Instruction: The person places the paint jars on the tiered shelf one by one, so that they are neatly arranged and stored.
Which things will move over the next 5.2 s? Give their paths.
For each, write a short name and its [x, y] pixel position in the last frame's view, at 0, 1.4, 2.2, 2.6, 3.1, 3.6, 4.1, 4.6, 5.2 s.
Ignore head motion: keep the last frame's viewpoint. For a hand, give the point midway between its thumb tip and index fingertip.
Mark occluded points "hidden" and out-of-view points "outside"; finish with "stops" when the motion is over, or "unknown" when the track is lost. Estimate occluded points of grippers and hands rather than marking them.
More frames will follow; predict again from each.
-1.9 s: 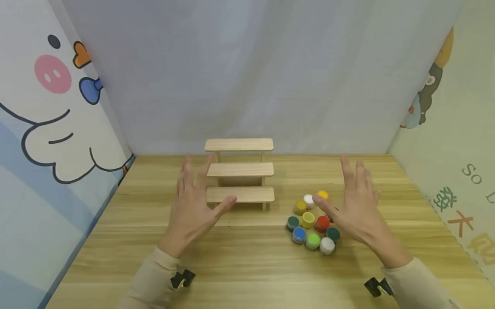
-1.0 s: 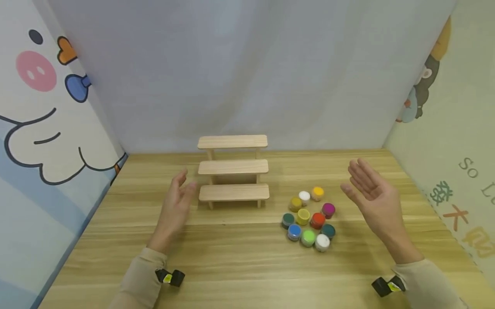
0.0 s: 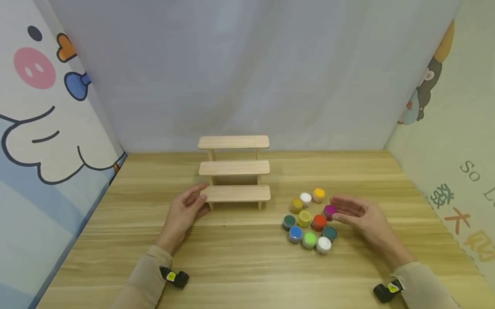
magenta paint jar: [329, 212] [339, 200] [303, 141] [272, 130] [245, 125] [222, 128] [214, 133] [213, 139] [214, 140]
right hand: [324, 204] [329, 195] [295, 141] [266, 131] [240, 127] [218, 129] [211, 133] stops

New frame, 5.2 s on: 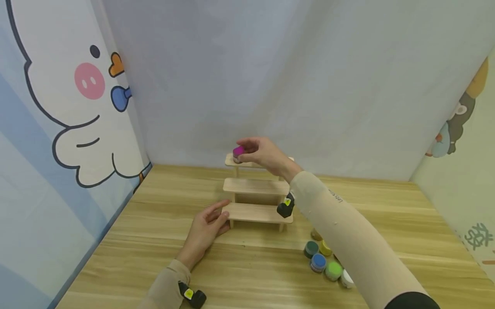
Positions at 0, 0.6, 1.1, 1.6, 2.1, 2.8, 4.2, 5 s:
right hand: [236, 151] [239, 141] [253, 130] [278, 118] [315, 113] [357, 133] [355, 226] [349, 245]

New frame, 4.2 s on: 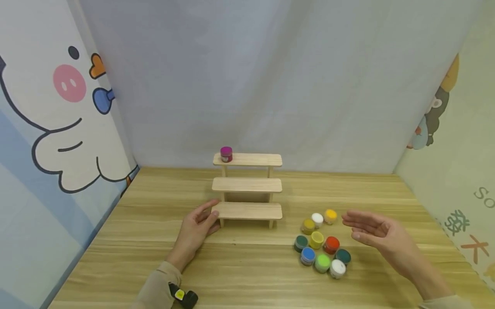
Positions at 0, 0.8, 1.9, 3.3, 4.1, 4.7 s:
teal paint jar: [343, 257] [343, 257] [342, 257] [344, 253] [349, 247] [367, 200]
right hand: [341, 219] [336, 238] [334, 247] [335, 246] [341, 239] [360, 197]

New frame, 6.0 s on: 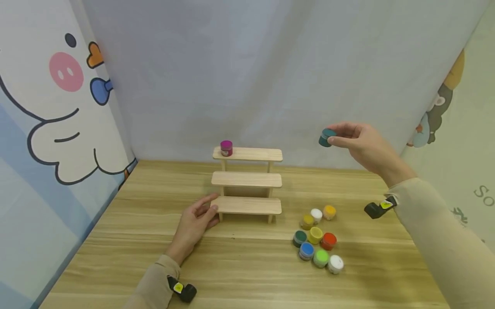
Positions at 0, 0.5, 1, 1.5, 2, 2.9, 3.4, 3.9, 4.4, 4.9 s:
teal paint jar: [327, 138] [303, 130] [287, 124] [271, 125] [258, 128] [244, 143] [243, 149] stops
right hand: [319, 139] [297, 131] [282, 125] [267, 126] [254, 129] [240, 143] [240, 147] [240, 148] [240, 147] [240, 141]

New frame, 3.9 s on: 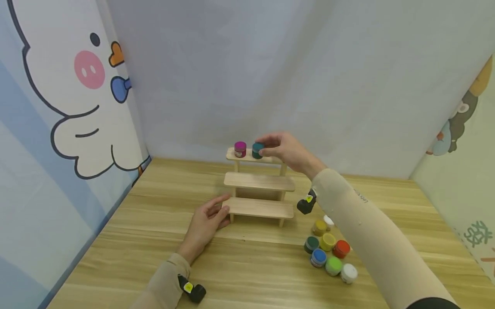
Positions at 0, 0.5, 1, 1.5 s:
right hand: [254, 149] [255, 149] [255, 143] [267, 132]

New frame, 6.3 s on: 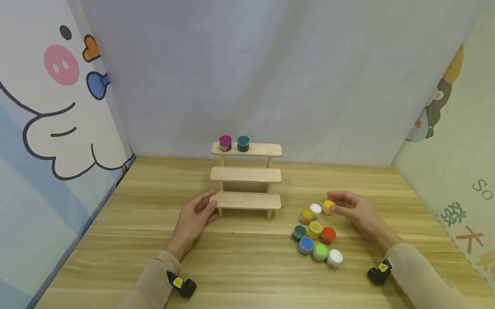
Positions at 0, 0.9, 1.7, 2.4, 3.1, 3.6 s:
orange-yellow paint jar: [328, 207] [329, 207] [328, 207] [332, 205] [335, 180] [324, 161]
right hand: [321, 197] [319, 202] [319, 203] [322, 200] [326, 176] [315, 159]

